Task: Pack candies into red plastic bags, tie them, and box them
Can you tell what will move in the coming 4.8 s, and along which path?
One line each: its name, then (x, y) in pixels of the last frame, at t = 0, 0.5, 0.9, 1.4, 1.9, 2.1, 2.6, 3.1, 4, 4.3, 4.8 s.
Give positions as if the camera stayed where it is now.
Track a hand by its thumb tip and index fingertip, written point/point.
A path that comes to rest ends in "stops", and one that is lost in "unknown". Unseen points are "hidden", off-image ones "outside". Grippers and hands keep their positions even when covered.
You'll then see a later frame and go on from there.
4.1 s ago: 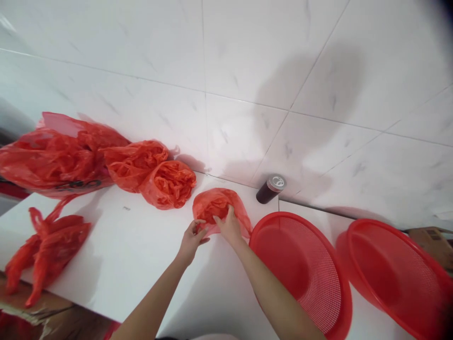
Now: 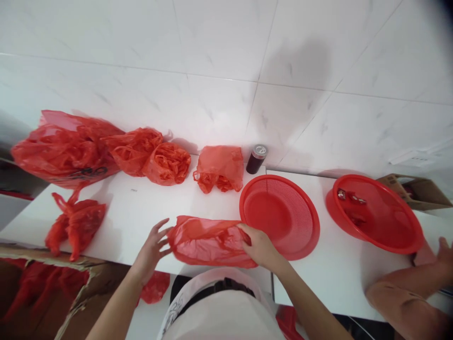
red plastic bag: (211, 242) (229, 250) (233, 255) (221, 219) (214, 243) (208, 244) (249, 247) (282, 252) (203, 243) (203, 241) (221, 241)
red plastic basket: (375, 213) (375, 213) (375, 213) (375, 213) (375, 213) (373, 210) (362, 207) (318, 190) (273, 221) (285, 225) (291, 228)
handful of wrapped candies: (352, 201) (352, 201) (352, 201) (352, 201) (352, 201) (352, 201) (352, 201) (352, 201) (352, 201) (352, 201) (291, 231)
left hand: (169, 231)/(171, 220) (213, 238)/(210, 237) (210, 241)/(209, 239) (185, 232)/(193, 214) (173, 245)/(185, 235) (173, 241)/(182, 233) (233, 228)/(234, 224) (261, 235)/(273, 220) (179, 247)/(187, 222) (181, 246)/(189, 220) (194, 243)/(198, 219)
right hand: (243, 242)/(232, 226) (238, 255)/(217, 242) (245, 254)/(230, 246) (258, 229)/(254, 209) (297, 213)/(298, 203) (336, 215)/(348, 209) (337, 217)/(336, 210) (315, 237)/(299, 220) (240, 236)/(240, 222) (242, 222)/(252, 212) (281, 243)/(282, 217)

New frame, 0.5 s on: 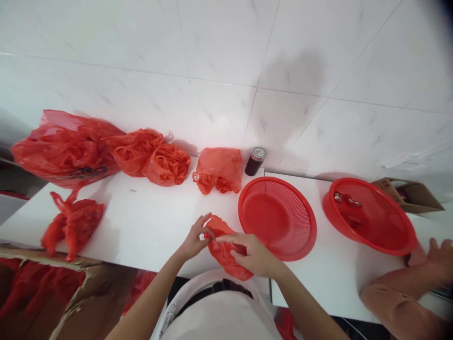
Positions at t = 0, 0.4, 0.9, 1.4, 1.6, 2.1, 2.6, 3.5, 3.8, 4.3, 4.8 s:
red plastic bag: (228, 249) (232, 254) (221, 218) (213, 243) (207, 244) (248, 248) (280, 253) (203, 242) (202, 241) (220, 241) (224, 243)
red plastic basket: (370, 215) (370, 215) (370, 215) (370, 215) (370, 213) (358, 209) (316, 191) (272, 222) (283, 226) (289, 230) (289, 230)
handful of wrapped candies: (348, 203) (348, 203) (348, 203) (348, 203) (348, 203) (348, 203) (348, 203) (348, 203) (348, 203) (289, 233) (290, 234)
left hand: (213, 238)/(210, 237) (210, 240)/(208, 239) (185, 231)/(193, 214) (173, 244)/(185, 235) (172, 240)/(181, 232) (232, 228)/(234, 225) (260, 236)/(271, 221) (179, 246)/(187, 222) (181, 245)/(189, 220) (194, 242)/(198, 218) (204, 247)/(203, 225)
right hand: (237, 254)/(217, 240) (244, 252)/(230, 244) (257, 229)/(253, 209) (295, 215)/(296, 205) (333, 217)/(345, 211) (334, 219)/(333, 213) (313, 237)/(297, 221) (239, 237)/(239, 223) (241, 222)/(251, 213) (280, 245)/(280, 219) (286, 243)/(283, 231)

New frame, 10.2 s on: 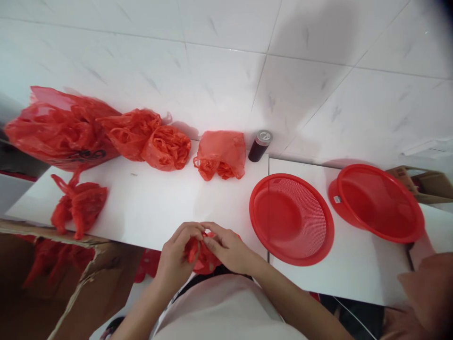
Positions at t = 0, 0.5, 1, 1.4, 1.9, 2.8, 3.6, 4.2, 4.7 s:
red plastic bag: (203, 251) (202, 235) (202, 250) (216, 257) (231, 241) (201, 240) (91, 208) stops
red plastic basket: (377, 203) (377, 203) (377, 203) (377, 203) (377, 203) (377, 203) (377, 203) (377, 203) (387, 196)
left hand: (194, 241)/(201, 241) (172, 246)/(179, 240) (175, 238)/(188, 236) (193, 248)/(192, 263) (172, 249)/(170, 266) (173, 247)/(178, 246) (177, 223)/(178, 216) (199, 221)/(199, 218) (211, 219)/(210, 216)
right hand: (206, 237)/(198, 233) (246, 205)/(242, 212) (215, 231)/(212, 237) (234, 228)/(236, 239) (253, 223)/(254, 233) (215, 231)/(217, 238) (224, 236)/(226, 243) (289, 233)/(286, 239) (351, 209)/(357, 213)

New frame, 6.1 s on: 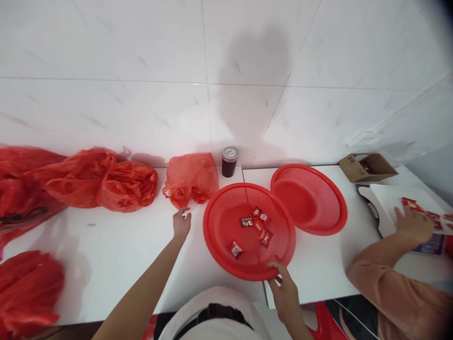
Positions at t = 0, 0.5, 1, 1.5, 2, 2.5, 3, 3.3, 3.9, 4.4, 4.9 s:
red plastic bag: (180, 199) (184, 208) (186, 253) (175, 280) (158, 290) (174, 275) (163, 265) (188, 286) (199, 261) (189, 268) (189, 285)
red plastic basket: (249, 230) (259, 221) stops
handful of wrapped candies: (255, 221) (255, 221) (255, 221) (255, 221) (255, 221) (255, 221) (255, 221) (259, 218) (253, 215) (198, 260) (210, 263)
left hand: (193, 210)/(189, 206) (185, 224)/(186, 222) (159, 296)/(158, 297) (172, 276)/(175, 251) (137, 280)/(143, 264) (123, 304)/(125, 293) unknown
right hand: (269, 273)/(268, 264) (237, 261)/(234, 251) (212, 234)/(213, 222) (182, 305)/(160, 318) (225, 273)/(209, 278) (217, 253)/(201, 241) (219, 257)/(203, 247) (251, 218)/(254, 199) (246, 211)/(245, 210) (194, 258)/(198, 257) (211, 250)/(212, 253)

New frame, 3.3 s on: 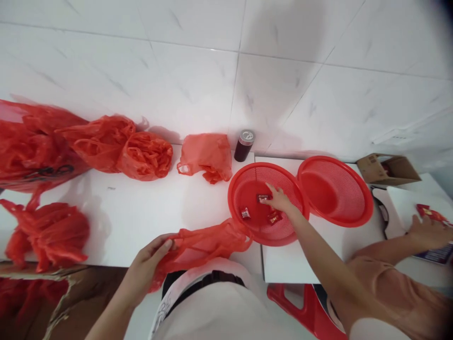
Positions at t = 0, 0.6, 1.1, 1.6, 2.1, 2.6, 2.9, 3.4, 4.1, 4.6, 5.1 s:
red plastic bag: (202, 246) (213, 227) (202, 233) (202, 246) (201, 250) (205, 250) (199, 250) (207, 249) (206, 250) (200, 248) (199, 253)
handful of wrapped candies: (269, 201) (263, 197) (211, 227) (221, 232) (231, 242) (209, 247) (195, 251) stops
small bunch of wrapped candies: (274, 218) (274, 218) (274, 218) (274, 218) (274, 218) (274, 218) (274, 218) (265, 217) (244, 211) (190, 256) (190, 256)
small wrapped candy: hidden hidden (244, 220) (244, 220) (244, 220) (244, 220) (244, 220) (244, 220) (244, 220) (240, 215) (237, 212)
left hand: (171, 241)/(175, 240) (184, 233)/(185, 223) (187, 235)/(183, 222) (183, 260)/(183, 242) (176, 260)/(168, 240) (183, 263)/(177, 241) (181, 263)/(174, 241) (178, 262)/(172, 240) (180, 259)/(171, 239) (178, 260)/(170, 239) (170, 271)/(170, 267)
right hand: (260, 200)/(265, 184) (257, 193)/(256, 192) (206, 226)/(209, 226) (221, 221)/(221, 225) (230, 244)/(233, 246) unknown

